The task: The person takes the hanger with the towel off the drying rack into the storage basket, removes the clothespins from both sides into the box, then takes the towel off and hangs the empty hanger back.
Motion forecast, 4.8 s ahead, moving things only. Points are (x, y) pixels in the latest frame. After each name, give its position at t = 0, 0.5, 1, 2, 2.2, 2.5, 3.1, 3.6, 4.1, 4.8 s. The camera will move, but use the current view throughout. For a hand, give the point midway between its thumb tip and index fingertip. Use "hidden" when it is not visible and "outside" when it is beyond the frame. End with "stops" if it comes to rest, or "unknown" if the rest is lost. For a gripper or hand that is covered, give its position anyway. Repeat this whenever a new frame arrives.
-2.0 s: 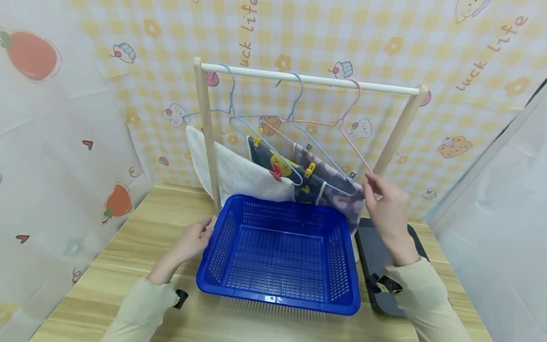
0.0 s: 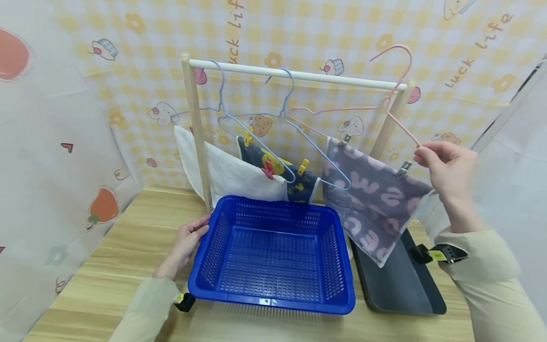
pink wire hanger: (379, 131) (425, 144) (461, 141) (312, 127) (288, 145) (281, 171) (280, 193) (279, 194) (274, 192) (277, 195)
grey towel with pink letters: (373, 199) (407, 220) (426, 217) (316, 208) (297, 219) (291, 234) (291, 252) (290, 256) (286, 252) (288, 257)
grey clothespin: (404, 168) (456, 188) (487, 190) (357, 169) (334, 180) (322, 200) (321, 219) (318, 223) (316, 215) (321, 214)
grey clothespin: (344, 142) (382, 156) (399, 157) (278, 157) (260, 172) (255, 195) (259, 217) (257, 221) (254, 218) (256, 222)
left hand: (205, 222) (204, 221) (205, 221) (204, 220) (205, 220) (199, 216) (191, 204) (190, 211) stops
right hand: (417, 145) (474, 162) (518, 156) (368, 138) (341, 153) (325, 177) (320, 197) (321, 199) (313, 214) (320, 211)

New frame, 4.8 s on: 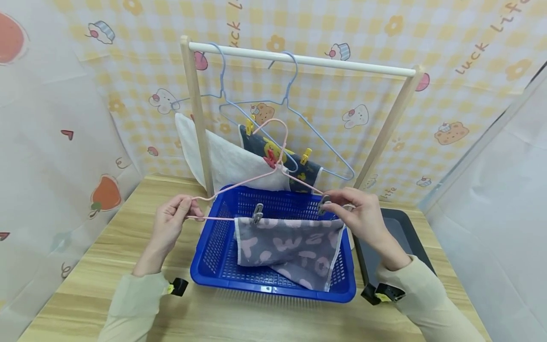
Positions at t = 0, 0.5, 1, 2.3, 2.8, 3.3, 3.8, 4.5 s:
grey clothespin: (323, 205) (370, 202) (379, 209) (370, 233) stops
right hand: (322, 203) (366, 201) (373, 206) (366, 234) (368, 224) (369, 193) (322, 197) (253, 211)

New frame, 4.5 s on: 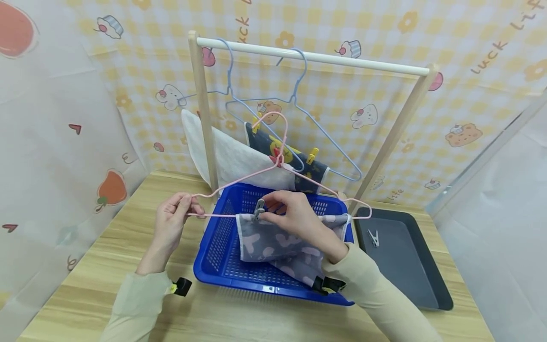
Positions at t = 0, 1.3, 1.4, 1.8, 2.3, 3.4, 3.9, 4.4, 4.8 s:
pink wire hanger: (279, 182) (279, 183) (279, 183) (278, 183) (281, 183) (281, 183) (283, 183) (275, 177) (270, 171)
grey clothespin: (260, 207) (348, 202) (359, 204) (386, 212) (392, 234) (392, 242) stops
right hand: (257, 210) (343, 209) (354, 212) (382, 218) (389, 235) (383, 222) (344, 233) (334, 243) (326, 252)

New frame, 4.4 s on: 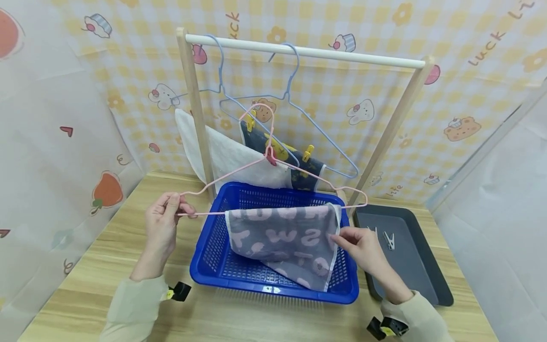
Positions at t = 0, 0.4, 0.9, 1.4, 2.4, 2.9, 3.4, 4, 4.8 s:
pink wire hanger: (269, 176) (264, 170) (268, 175) (264, 173) (264, 171) (264, 173) (264, 173) (273, 185) (284, 199)
grey towel with pink letters: (285, 241) (281, 240) (279, 242) (284, 238) (285, 234) (277, 237) (274, 256) (272, 261) (272, 261)
left hand: (176, 197) (172, 195) (174, 195) (172, 195) (172, 195) (173, 195) (173, 196) (180, 201) (194, 201)
right hand: (331, 242) (323, 251) (320, 231) (320, 237) (324, 223) (312, 249) (316, 235) (341, 203) (348, 223)

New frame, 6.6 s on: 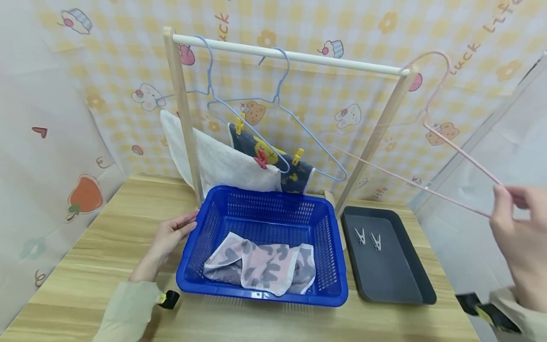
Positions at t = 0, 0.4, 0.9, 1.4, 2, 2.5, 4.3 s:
pink wire hanger: (421, 150) (390, 134) (377, 140) (369, 138) stops
blue wire hanger: (276, 122) (276, 122) (276, 122) (276, 122) (277, 123) (319, 101) (378, 132)
dark towel with yellow prints: (270, 157) (270, 157) (270, 157) (270, 157) (274, 158) (306, 156) (338, 207)
yellow clothespin: (297, 157) (297, 157) (297, 157) (297, 157) (301, 156) (342, 145) (408, 187)
yellow clothespin: (239, 123) (239, 123) (239, 123) (239, 123) (242, 127) (271, 111) (298, 140)
right hand: (508, 188) (453, 166) (427, 170) (341, 150) (306, 127) (353, 112) (432, 145)

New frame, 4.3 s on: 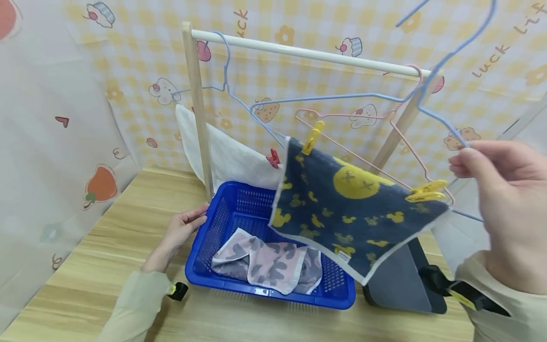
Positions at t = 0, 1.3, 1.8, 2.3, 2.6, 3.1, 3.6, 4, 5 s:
blue wire hanger: (397, 133) (296, 206) (299, 213) (293, 209) (292, 208) (292, 208) (290, 206) (289, 204) (287, 200)
dark towel with yellow prints: (350, 209) (285, 237) (287, 244) (284, 241) stops
yellow clothespin: (426, 192) (325, 240) (330, 256) (328, 248) (327, 243) (327, 244) (337, 232) (383, 226) (401, 249)
yellow clothespin: (313, 138) (245, 213) (249, 230) (245, 229) (245, 227) (245, 227) (243, 224) (243, 222) (241, 219)
left hand: (202, 212) (199, 198) (206, 215) (198, 219) (198, 216) (197, 219) (194, 218) (194, 215) (193, 213)
right hand: (454, 148) (334, 211) (335, 226) (335, 222) (327, 235) (329, 238) (344, 228) (387, 219) (398, 243)

